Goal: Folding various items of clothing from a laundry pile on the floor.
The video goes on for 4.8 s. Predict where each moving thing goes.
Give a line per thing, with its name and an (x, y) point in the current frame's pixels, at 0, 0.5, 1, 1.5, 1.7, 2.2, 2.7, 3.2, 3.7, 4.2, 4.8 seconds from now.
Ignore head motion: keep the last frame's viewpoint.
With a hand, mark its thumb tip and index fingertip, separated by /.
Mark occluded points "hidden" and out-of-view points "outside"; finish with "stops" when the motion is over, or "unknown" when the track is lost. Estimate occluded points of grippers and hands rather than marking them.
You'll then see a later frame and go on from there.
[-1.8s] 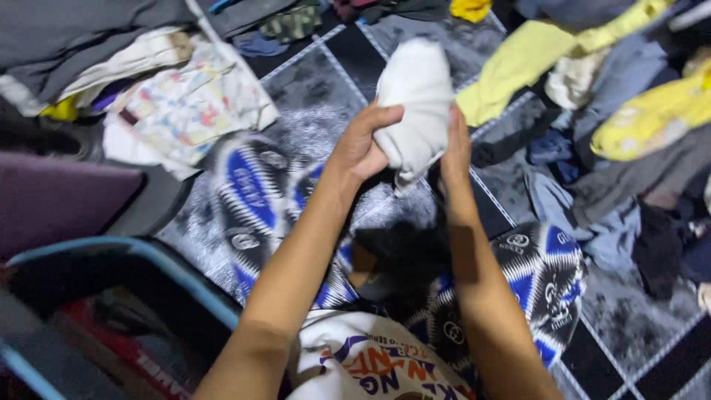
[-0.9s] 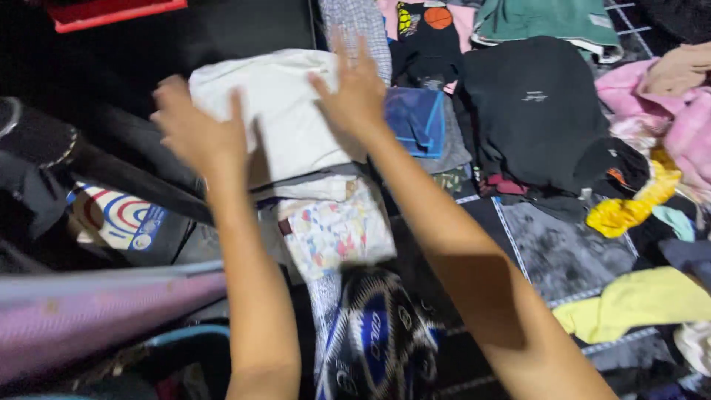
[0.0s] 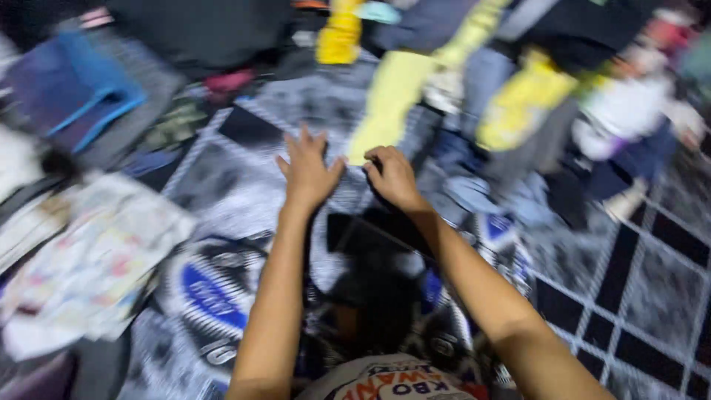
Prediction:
white and lilac printed shirt with purple trim: (620, 111) (679, 110) (479, 183) (356, 184) (422, 201) (396, 216) (362, 197) (393, 223) (400, 210) (414, 212) (431, 213)
left hand: (344, 161)/(323, 134) (438, 180)/(431, 161) (415, 184)/(408, 161) (269, 131)/(298, 121) (243, 148)/(243, 139) (343, 167)/(351, 165) (208, 153)/(220, 148) (338, 147)/(332, 154) (334, 139)/(323, 131) (344, 155)/(344, 159) (344, 189)/(334, 171)
right hand: (369, 165)/(372, 153) (582, 124)/(619, 108) (339, 215)/(324, 186) (382, 158)/(387, 139) (485, 113)/(475, 108) (392, 171)/(398, 165) (464, 148)/(472, 143) (385, 165)/(381, 171) (372, 165)/(361, 159) (431, 128)/(415, 126) (493, 136)/(466, 117)

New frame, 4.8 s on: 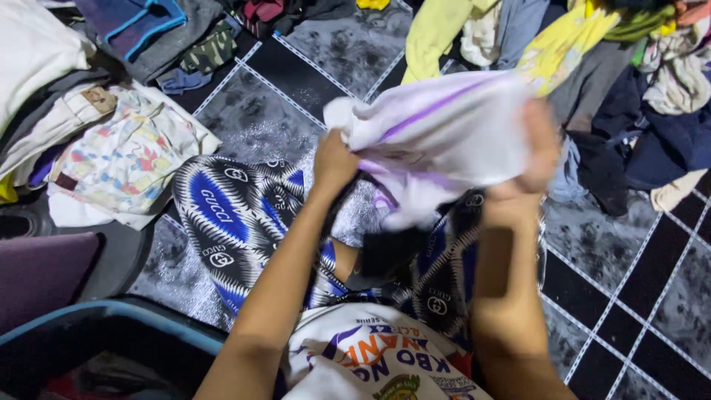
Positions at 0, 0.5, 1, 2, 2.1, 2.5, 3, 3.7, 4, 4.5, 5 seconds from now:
white and lilac printed shirt with purple trim: (431, 139) (353, 147) (436, 99) (415, 156) (425, 173) (401, 100) (372, 125) (401, 72) (385, 95) (370, 154) (421, 92)
left hand: (357, 152)/(350, 133) (361, 102)/(373, 107) (467, 163)/(448, 122) (443, 187)/(457, 190) (418, 168)/(431, 148) (227, 96)/(248, 90) (234, 87)/(258, 110) (143, 69)/(221, 38) (208, 78)/(230, 60) (343, 105)/(358, 99) (281, 94)/(310, 81)
right hand: (518, 97)/(492, 76) (398, 128)/(395, 122) (400, 142)/(397, 132) (454, 119)/(454, 102) (459, 119)/(460, 101) (563, 46)/(553, 31) (491, 108)/(508, 86) outside outside (388, 122)/(386, 102) unknown

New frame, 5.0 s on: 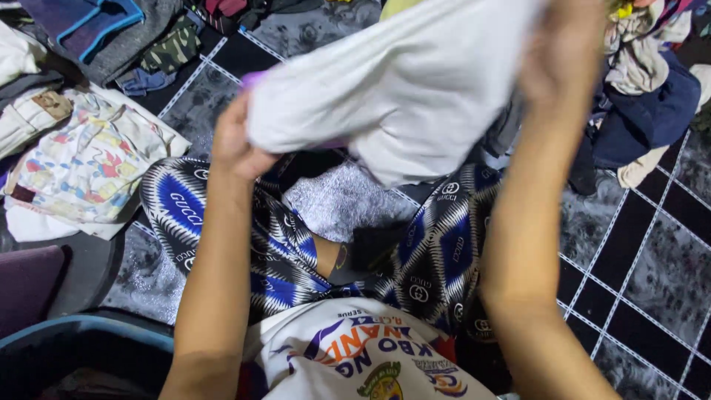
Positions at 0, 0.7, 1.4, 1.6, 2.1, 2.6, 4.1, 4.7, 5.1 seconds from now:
white and lilac printed shirt with purple trim: (400, 89) (371, 97) (318, 96) (332, 78) (312, 122) (311, 122) (346, 116) (310, 125) (319, 116)
left hand: (257, 92)/(287, 79) (327, 139)/(346, 110) (60, 48)/(87, 16) (89, 61)/(123, 33) (362, 156)/(358, 144) (365, 108)/(364, 105) (193, 86)/(168, 76) (314, 156)/(307, 137) (374, 123)/(378, 113)

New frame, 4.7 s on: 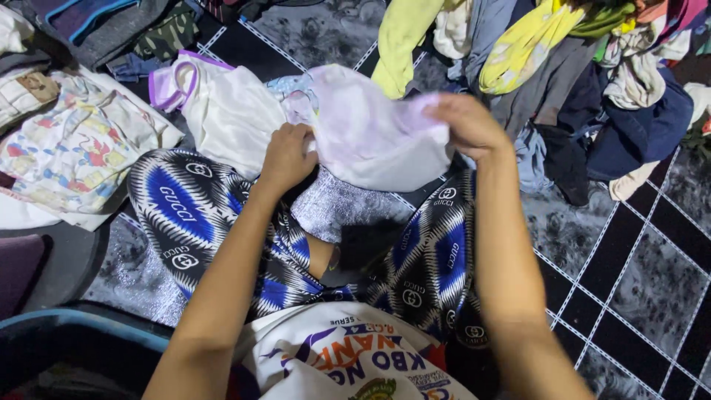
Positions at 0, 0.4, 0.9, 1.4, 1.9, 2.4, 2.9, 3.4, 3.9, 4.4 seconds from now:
white and lilac printed shirt with purple trim: (317, 120) (328, 113) (315, 107) (316, 106) (342, 110) (317, 123) (396, 112) (367, 123) (339, 94) (428, 47)
left hand: (318, 152)/(313, 132) (383, 123)/(388, 113) outside/(257, 38) (320, 28)/(333, 71) (208, 29)/(241, 46) (337, 151)/(339, 136) (289, 142)/(281, 129) (331, 103)/(332, 74) (293, 57)/(319, 62) (220, 27)/(301, 22)
right hand: (434, 109)/(425, 106) (435, 99)/(429, 49) (426, 111)/(413, 107) (365, 130)/(360, 122) (505, 90)/(498, 81) (375, 118)/(373, 64) (592, 39)/(584, 30) (447, 98)/(442, 75) (485, 88)/(464, 68) (559, 53)/(531, 20)

